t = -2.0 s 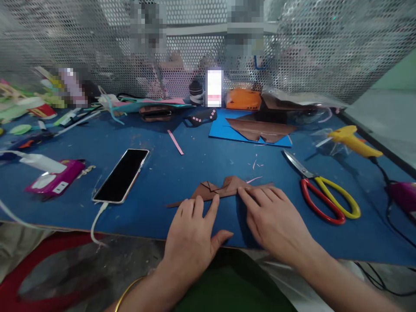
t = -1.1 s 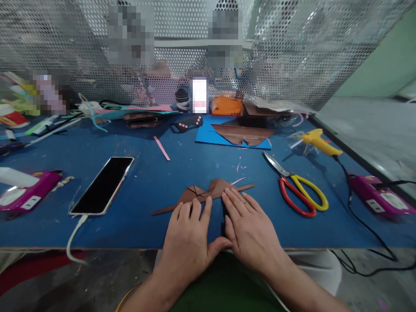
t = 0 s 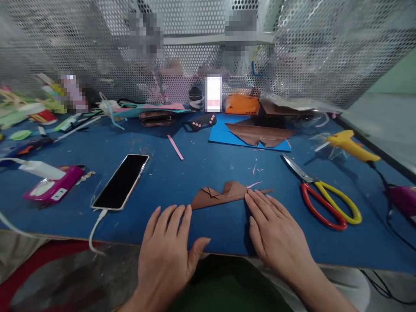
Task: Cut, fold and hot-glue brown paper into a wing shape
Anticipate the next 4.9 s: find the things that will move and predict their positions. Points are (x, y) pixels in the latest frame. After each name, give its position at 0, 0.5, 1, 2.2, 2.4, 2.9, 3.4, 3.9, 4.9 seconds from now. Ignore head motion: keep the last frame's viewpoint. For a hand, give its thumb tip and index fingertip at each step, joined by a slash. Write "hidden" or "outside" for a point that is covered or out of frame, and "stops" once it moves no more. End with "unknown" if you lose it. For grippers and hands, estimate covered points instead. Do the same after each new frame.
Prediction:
folded brown paper wing: (218, 196) (221, 194) (221, 193) (223, 197) (230, 198) (231, 192) stops
left hand: (206, 234)/(192, 207) (238, 236)/(223, 202) (244, 233)/(228, 199) (199, 226)/(198, 201) (213, 208)/(220, 199) (237, 154)/(240, 157) (239, 152)/(242, 155) (254, 160)/(255, 164) (246, 157)/(241, 166)
right hand: (252, 218)/(244, 195) (250, 217)/(243, 195) (261, 212)/(254, 192) (259, 214)/(248, 191) (275, 201)/(277, 202) (255, 143)/(254, 156) (259, 143)/(237, 166) (262, 153)/(271, 211) (253, 157)/(256, 215)

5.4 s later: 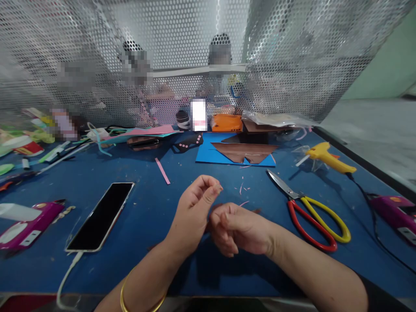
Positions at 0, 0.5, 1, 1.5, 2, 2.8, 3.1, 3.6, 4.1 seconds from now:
left hand: (221, 185)/(217, 195) (207, 175)/(208, 180) (194, 173)/(198, 172) (178, 227)/(182, 206) (196, 260)/(192, 233) (221, 261)/(213, 227) (220, 260)/(217, 227) (220, 265)/(209, 229) (198, 267)/(187, 238)
right hand: (223, 211)/(225, 239) (239, 176)/(236, 191) (243, 182)/(245, 195) (264, 229)/(250, 211) (243, 243)/(231, 218) (224, 250)/(220, 223) (223, 253)/(216, 223) (247, 234)/(243, 215) (246, 238)/(243, 217)

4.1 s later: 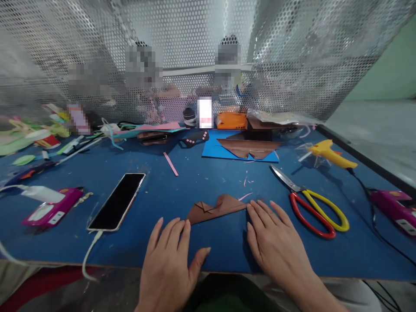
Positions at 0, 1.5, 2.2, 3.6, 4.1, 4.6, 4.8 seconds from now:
folded brown paper wing: (214, 210) (215, 208) (214, 209) (205, 167) (199, 169) stops
left hand: (206, 245)/(195, 221) (194, 243)/(187, 221) (189, 220)/(197, 220) (219, 167)/(216, 173) (215, 166)/(214, 171) (215, 168)/(213, 172) (219, 170)/(215, 173)
right hand: (249, 222)/(246, 205) (250, 220)/(244, 204) (237, 210)/(235, 213) (222, 180)/(228, 187) (225, 179)/(228, 188) (225, 171)/(225, 185) (221, 182)/(230, 189)

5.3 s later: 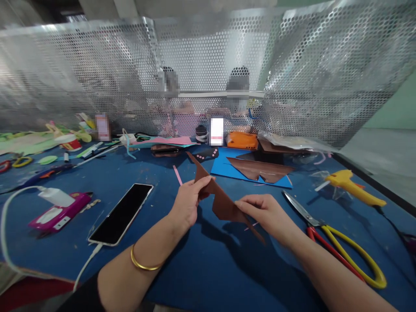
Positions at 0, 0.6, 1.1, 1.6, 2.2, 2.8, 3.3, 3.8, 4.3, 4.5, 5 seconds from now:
folded brown paper wing: (218, 196) (231, 210) (234, 205) (223, 189) (234, 202) (237, 190) (239, 210) (242, 184) (221, 232) (220, 235) (219, 236)
left hand: (213, 177)/(213, 179) (218, 179)/(217, 184) (222, 180)/(222, 186) (210, 173)/(208, 177) (235, 199)/(235, 198) (246, 184)/(241, 190) (250, 182)/(245, 183) (234, 185)/(245, 183) (216, 253)/(225, 247) (216, 253)/(224, 246) (215, 254)/(222, 250)
right hand: (234, 204)/(240, 217) (235, 211)/(242, 219) (236, 204)/(240, 212) (244, 199)/(248, 208) (245, 195)/(241, 198) (256, 181)/(255, 185) (253, 187)/(252, 189) (270, 181)/(270, 175) (244, 252)/(240, 250) (238, 255)/(233, 255) (233, 255)/(229, 256)

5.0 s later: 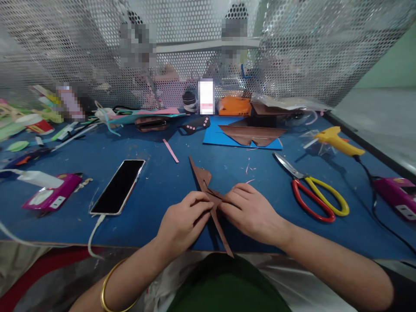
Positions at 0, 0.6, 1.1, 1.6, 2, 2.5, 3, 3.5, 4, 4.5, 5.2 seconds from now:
folded brown paper wing: (211, 196) (211, 201) (209, 199) (206, 195) (206, 194) (206, 195) (206, 194) stops
left hand: (208, 209)/(215, 206) (208, 224)/(214, 216) (209, 226)/(213, 220) (206, 217)/(210, 218) (205, 219)/(209, 219) (204, 218)/(207, 216) (202, 219)/(209, 217) (204, 210)/(207, 216) (203, 208)/(205, 217) (206, 211)/(205, 215) (205, 207)/(202, 216)
right hand: (224, 208)/(221, 210) (225, 223)/(226, 224) (222, 214)/(218, 215) (216, 212)/(213, 215) (215, 210)/(212, 215) (212, 213)/(208, 215) (212, 210)/(210, 216) (216, 206)/(210, 209) (220, 208)/(221, 208) stops

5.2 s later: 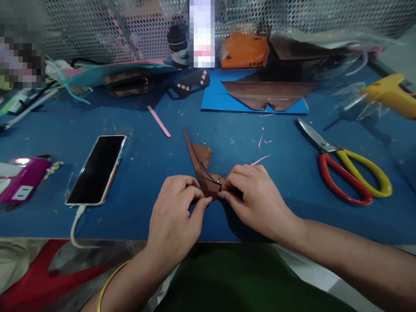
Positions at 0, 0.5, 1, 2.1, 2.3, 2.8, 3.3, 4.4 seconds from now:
left hand: (206, 193)/(203, 203) (207, 192)/(196, 193) (211, 190)/(194, 185) (209, 189)/(191, 183) (209, 189)/(191, 184) (209, 191)/(190, 183) (208, 193)/(192, 183) (212, 196)/(198, 189)
right hand: (222, 190)/(226, 195) (223, 191)/(227, 195) (222, 190)/(225, 194) (216, 224)/(206, 200) (217, 224)/(207, 199) (219, 223)/(211, 199) (217, 226)/(209, 201) (238, 227)/(219, 207)

